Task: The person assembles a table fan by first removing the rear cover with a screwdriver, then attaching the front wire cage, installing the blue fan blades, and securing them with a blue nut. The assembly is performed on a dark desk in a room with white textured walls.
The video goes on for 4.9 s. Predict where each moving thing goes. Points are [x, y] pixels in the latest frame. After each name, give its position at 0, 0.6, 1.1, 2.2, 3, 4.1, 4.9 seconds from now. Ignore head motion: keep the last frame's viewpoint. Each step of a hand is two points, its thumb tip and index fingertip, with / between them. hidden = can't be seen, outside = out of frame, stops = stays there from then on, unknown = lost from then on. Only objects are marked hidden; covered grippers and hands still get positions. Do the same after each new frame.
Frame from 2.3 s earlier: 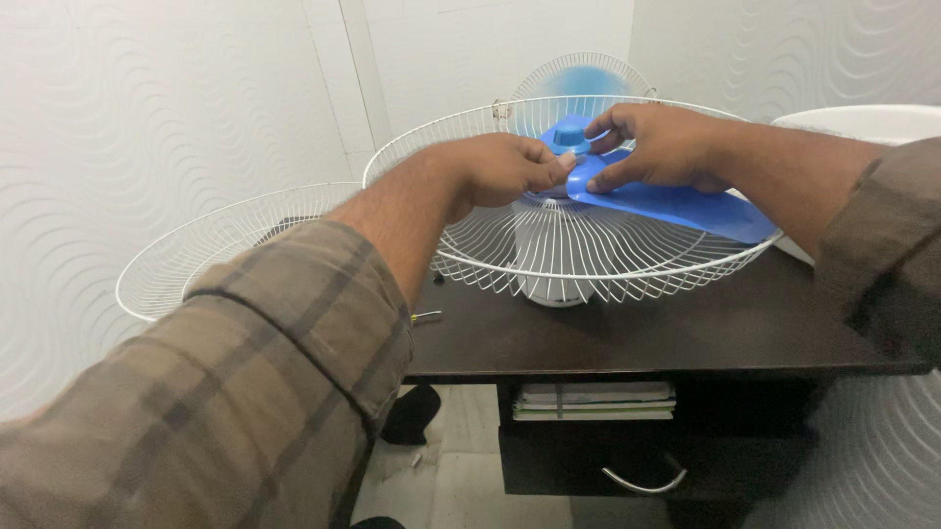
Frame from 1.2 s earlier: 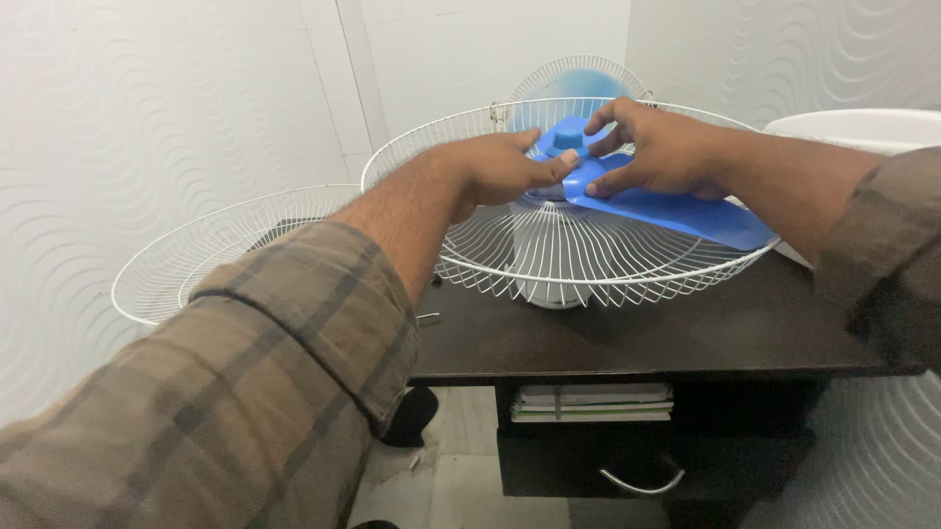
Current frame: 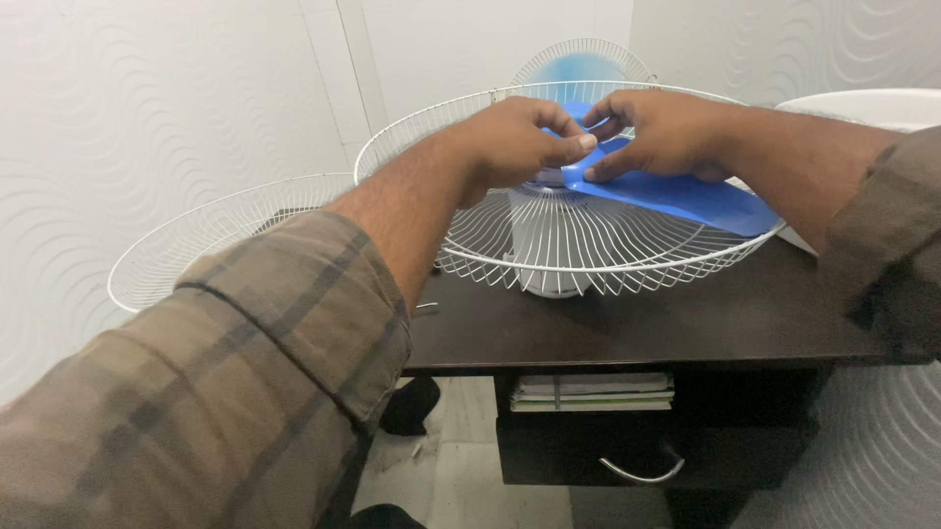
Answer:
left hand: [590, 145]/[579, 150] [582, 152]/[541, 107] [564, 145]/[542, 105] [574, 162]/[538, 154] [526, 226]/[512, 168] [523, 225]/[493, 200] [524, 222]/[491, 200]
right hand: [587, 178]/[592, 123] [593, 181]/[592, 125] [591, 181]/[596, 126] [586, 168]/[603, 121] [570, 141]/[600, 129] [587, 127]/[618, 125] [585, 141]/[618, 130]

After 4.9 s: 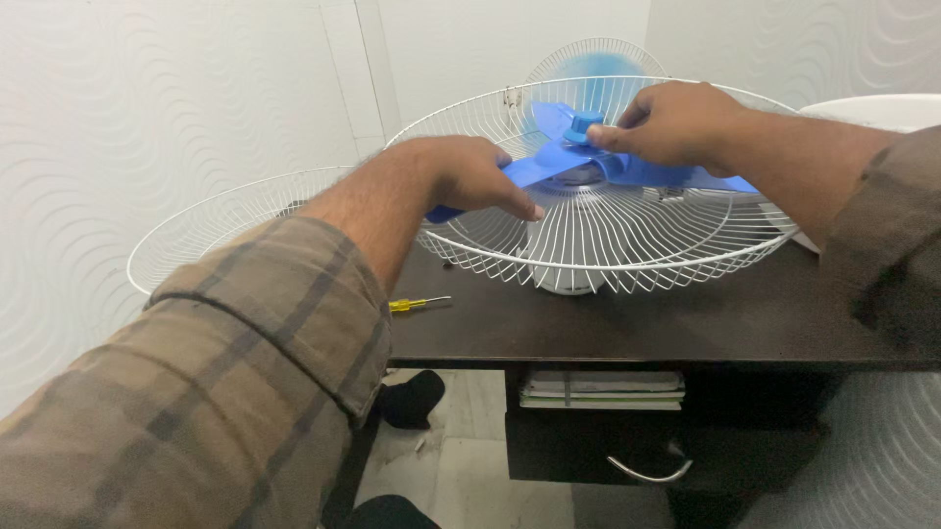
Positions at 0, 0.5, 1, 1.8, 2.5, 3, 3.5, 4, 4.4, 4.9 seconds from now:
left hand: [537, 220]/[504, 197] [535, 221]/[504, 198] [535, 221]/[505, 198] [537, 223]/[504, 200] [592, 173]/[560, 127] [588, 182]/[556, 152] [601, 178]/[555, 122] [595, 177]/[556, 141] [594, 178]/[557, 136] [594, 178]/[540, 139]

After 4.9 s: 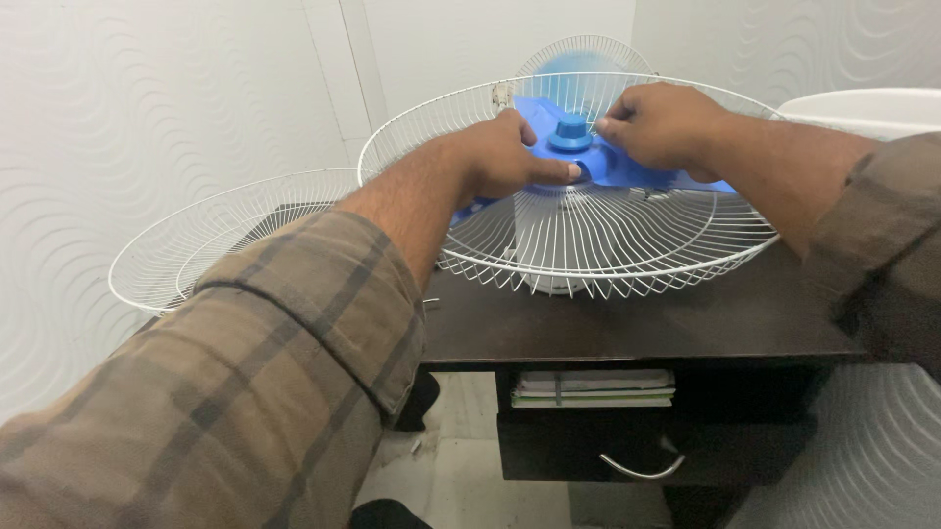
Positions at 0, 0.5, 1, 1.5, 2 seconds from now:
left hand: [579, 176]/[525, 137] [582, 176]/[547, 144] [575, 179]/[543, 138] [583, 182]/[537, 114] [575, 182]/[547, 149]
right hand: [596, 128]/[613, 124] [585, 148]/[617, 127] [593, 142]/[611, 126] [592, 137]/[617, 129] [600, 143]/[610, 125]

